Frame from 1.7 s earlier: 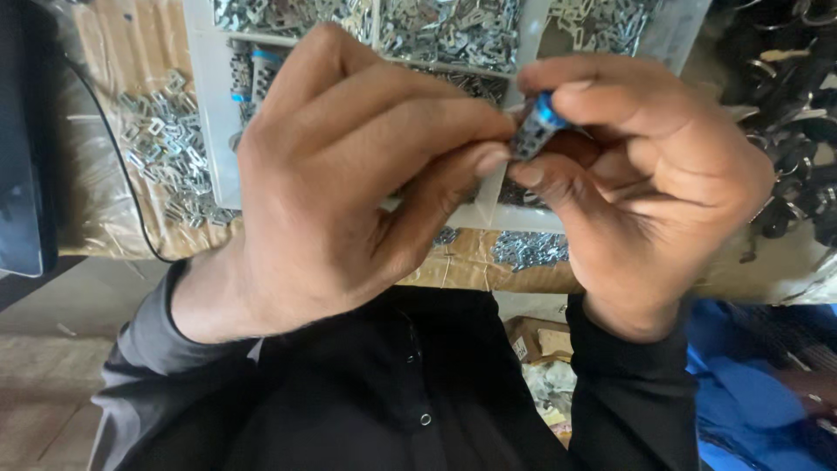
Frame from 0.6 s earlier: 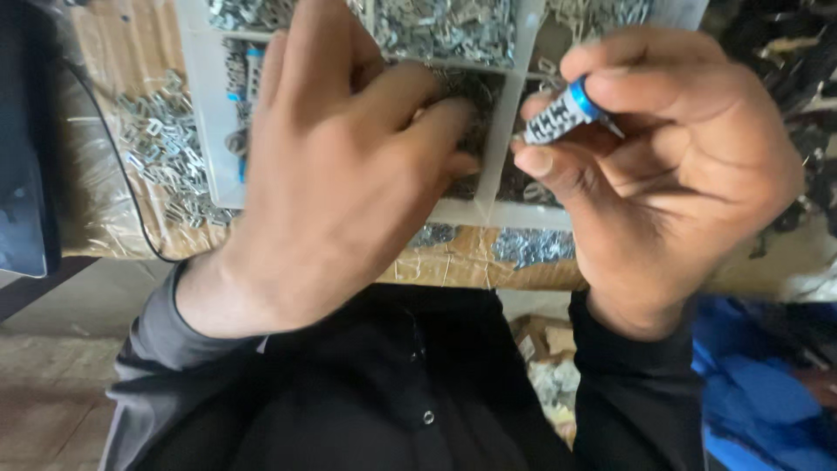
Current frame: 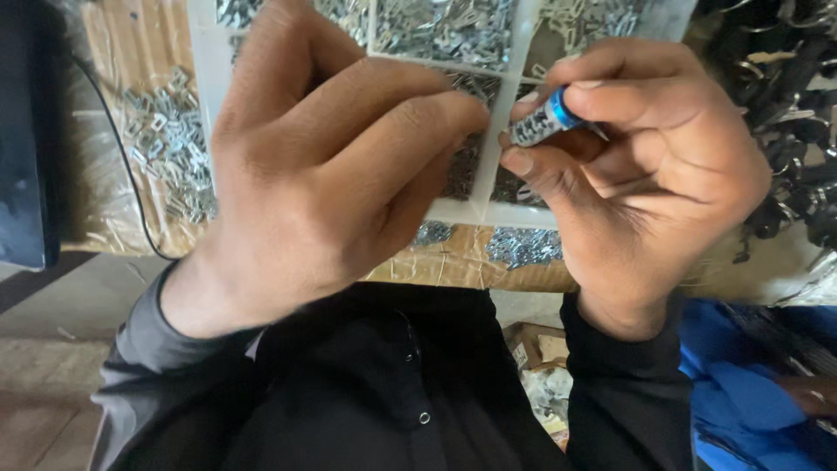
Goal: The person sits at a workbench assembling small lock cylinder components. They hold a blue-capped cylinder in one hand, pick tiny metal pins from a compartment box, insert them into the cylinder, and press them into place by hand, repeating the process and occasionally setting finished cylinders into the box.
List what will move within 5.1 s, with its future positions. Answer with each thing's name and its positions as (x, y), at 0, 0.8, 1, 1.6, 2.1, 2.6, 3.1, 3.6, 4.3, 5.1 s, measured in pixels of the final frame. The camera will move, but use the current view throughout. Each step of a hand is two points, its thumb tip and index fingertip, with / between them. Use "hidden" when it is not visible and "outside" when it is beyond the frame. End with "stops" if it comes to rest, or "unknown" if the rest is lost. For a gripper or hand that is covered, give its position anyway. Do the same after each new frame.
blue-capped lock cylinder: (543, 119) (526, 148) (522, 153) (549, 106) (525, 146) (585, 201) (520, 326) (515, 314) (641, 246) (443, 347)
left hand: (459, 134)/(466, 119) (467, 172)/(475, 155) (471, 166)/(462, 161) (472, 131)/(469, 121) (476, 170)/(476, 150) (454, 220)/(458, 180) (788, 41)/(836, 6) (469, 224)/(503, 191) (471, 282)/(495, 280) (392, 275)/(406, 243)
right hand: (523, 141)/(573, 90) (492, 164)/(542, 133) (498, 159)/(544, 135) (526, 142)/(585, 75) (512, 147)/(551, 122) (572, 273)/(620, 227) (506, 345)/(534, 317) (496, 329)/(535, 309) (607, 267)/(669, 252) (442, 371)/(462, 333)

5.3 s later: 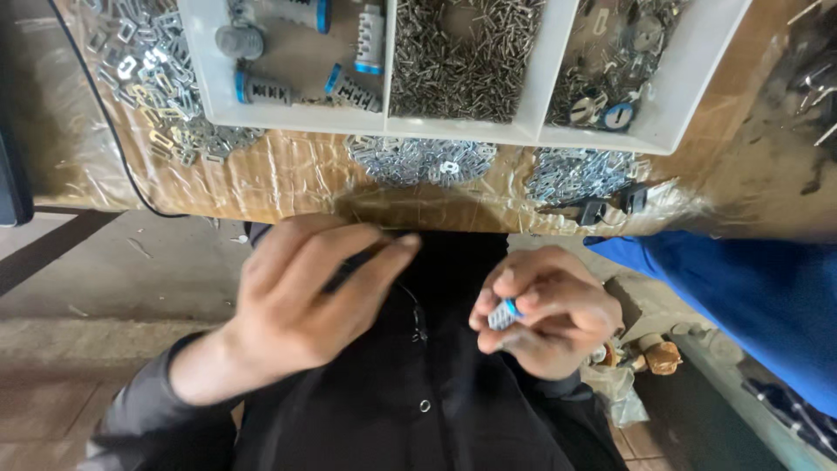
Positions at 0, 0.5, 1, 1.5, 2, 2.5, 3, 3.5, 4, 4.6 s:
blue-capped lock cylinder: (504, 314) (472, 298) (450, 273) (379, 319) (404, 299) (402, 287) (450, 297) (463, 298) (470, 296) (462, 283)
left hand: (416, 236)/(440, 205) (401, 234)/(426, 215) (409, 285)/(406, 278) (371, 324)/(362, 282) (313, 209)/(267, 149) (322, 222)/(275, 157) (360, 263)/(376, 254) (455, 299)/(450, 293) (413, 276)/(415, 250) (435, 303)/(452, 292)
right hand: (478, 332)/(515, 291) (458, 319)/(486, 281) (444, 300)/(459, 252) (386, 346)/(377, 296) (402, 327)/(407, 270) (403, 328)/(407, 280) (447, 327)/(461, 273) (467, 324)/(471, 280) (461, 325)/(473, 277) (460, 312)/(469, 267)

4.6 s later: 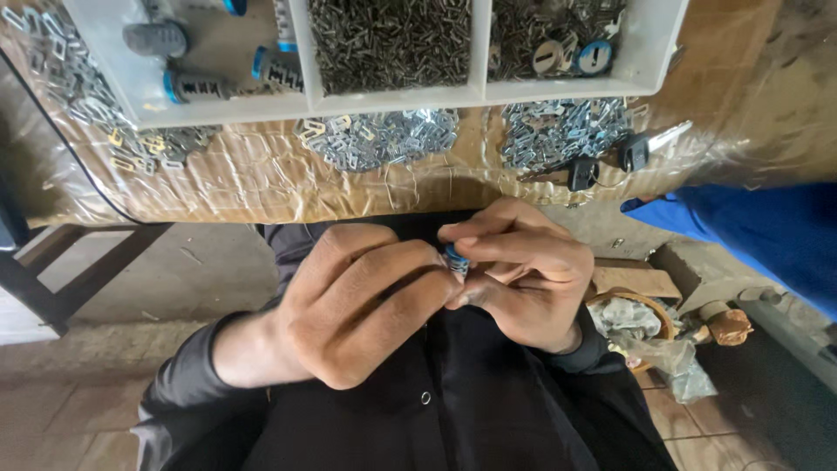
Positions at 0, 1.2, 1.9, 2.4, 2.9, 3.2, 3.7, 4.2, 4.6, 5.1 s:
blue-capped lock cylinder: (456, 263) (441, 260) (338, 297) (388, 270) (452, 270) (456, 262) (511, 279) (550, 307) (528, 273) (475, 270)
left hand: (424, 287)/(432, 274) (332, 238)/(331, 231) (306, 320)/(303, 303) (307, 220)/(254, 160) (323, 248)/(317, 240) (435, 290)/(434, 275) (457, 230)/(476, 176) (455, 223)/(459, 190) (440, 223)/(468, 189) (366, 260)/(362, 261)
right hand: (458, 294)/(462, 245) (438, 284)/(443, 235) (343, 327)/(335, 272) (396, 305)/(391, 245) (452, 307)/(459, 241) (457, 291)/(462, 238) (504, 316)/(509, 254) (543, 330)/(562, 276) (519, 308)/(546, 253) (473, 301)/(490, 245)

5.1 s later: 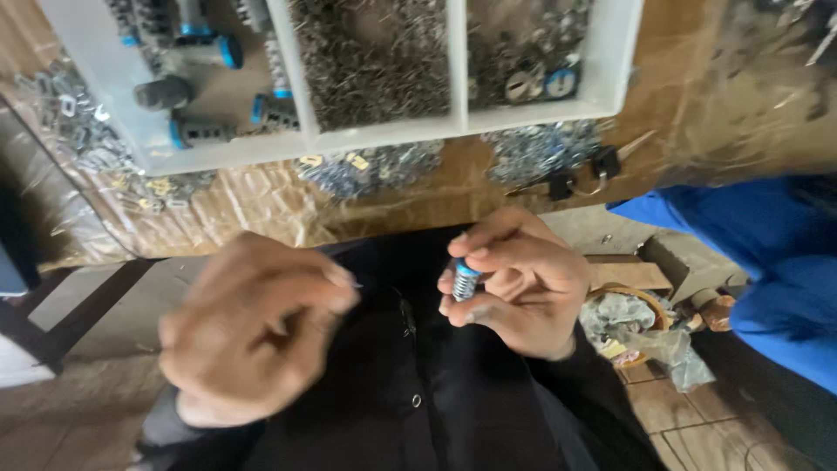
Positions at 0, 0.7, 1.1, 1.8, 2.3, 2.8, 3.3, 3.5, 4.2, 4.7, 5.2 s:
blue-capped lock cylinder: (464, 280) (612, 274) (486, 258) hidden hidden hidden hidden hidden hidden hidden hidden
pair of black-headed keys on a ring: (583, 178) (583, 178) (362, 282) hidden hidden hidden hidden hidden hidden hidden hidden
blue-capped lock cylinder: hidden hidden hidden hidden hidden hidden outside outside outside outside (472, 26)
left hand: (360, 278)/(356, 280) (525, 268)/(557, 226) (409, 309)/(385, 274) (179, 132)/(144, 76) (209, 68)/(194, 27) (218, 39)/outside (374, 69)/outside (348, 18)/outside (363, 50)/outside (419, 41)/(391, 3) (412, 40)/(380, 3)
right hand: (465, 309)/(476, 256) (612, 303)/(620, 258) (502, 264)/(498, 236) (448, 254)/(500, 137) outside outside (487, 0)/outside outside outside (481, 20)/outside (463, 57)/outside

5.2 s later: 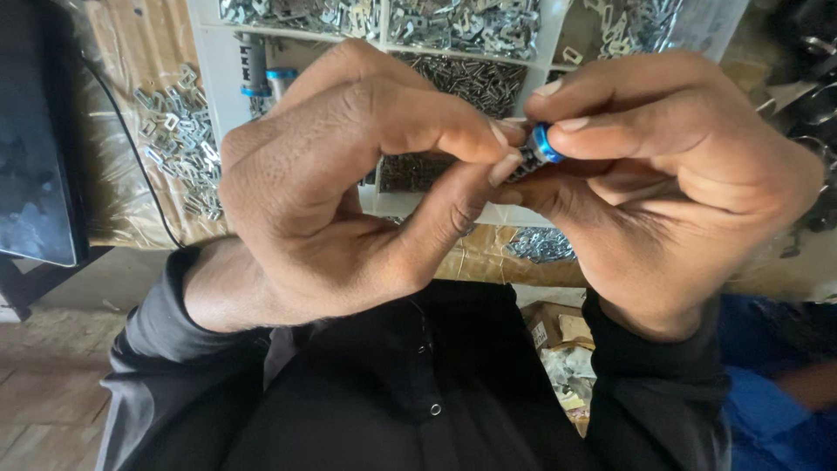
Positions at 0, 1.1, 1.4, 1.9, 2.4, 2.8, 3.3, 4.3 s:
blue-capped lock cylinder: (534, 152) (571, 109) (574, 98) (525, 135) (571, 93) (537, 137) (556, 105) (559, 101)
left hand: (491, 167)/(476, 142) (456, 135)/(474, 127) (475, 137)/(480, 99) (495, 162)/(471, 143) (478, 123)/(482, 104) (501, 150)/(487, 133) (464, 146)/(443, 117) (523, 121)/(502, 90)
right hand: (519, 170)/(564, 124) (540, 137)/(608, 70) (535, 136)/(604, 61) (515, 161)/(547, 129) (542, 145)/(605, 65) (525, 168)/(572, 105) (532, 135)/(593, 61) (528, 130)/(580, 70)

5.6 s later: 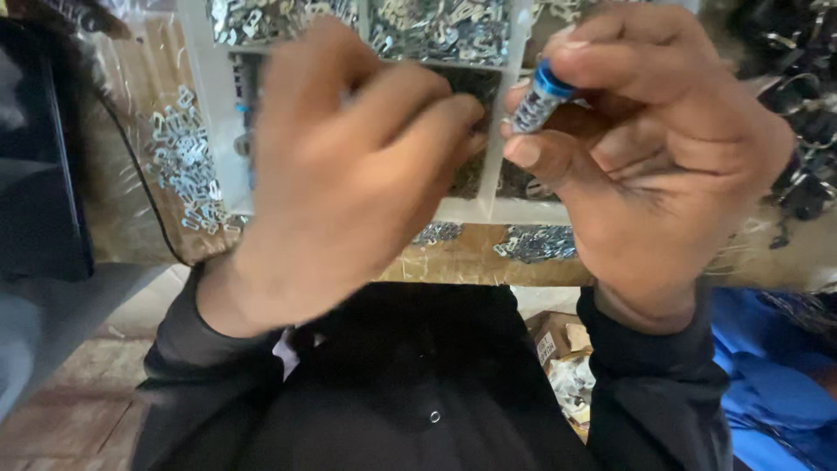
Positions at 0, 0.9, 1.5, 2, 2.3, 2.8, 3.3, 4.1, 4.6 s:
blue-capped lock cylinder: (540, 99) (514, 124) (525, 129) (524, 153) (532, 130) (548, 73) (487, 266) (512, 319) (498, 313)
left hand: (473, 144)/(456, 118) (482, 130)/(458, 116) (457, 141)/(472, 122) (471, 167)/(477, 144) (462, 127)/(463, 92) (456, 134)/(446, 114) (416, 106)/(412, 85) outside outside
right hand: (501, 140)/(553, 73) (498, 148)/(539, 92) (510, 155)/(564, 98) (498, 171)/(557, 133) (512, 153)/(570, 103) (524, 120)/(564, 33) (465, 290)/(505, 254) (494, 331)/(519, 311) (484, 329)/(504, 300)

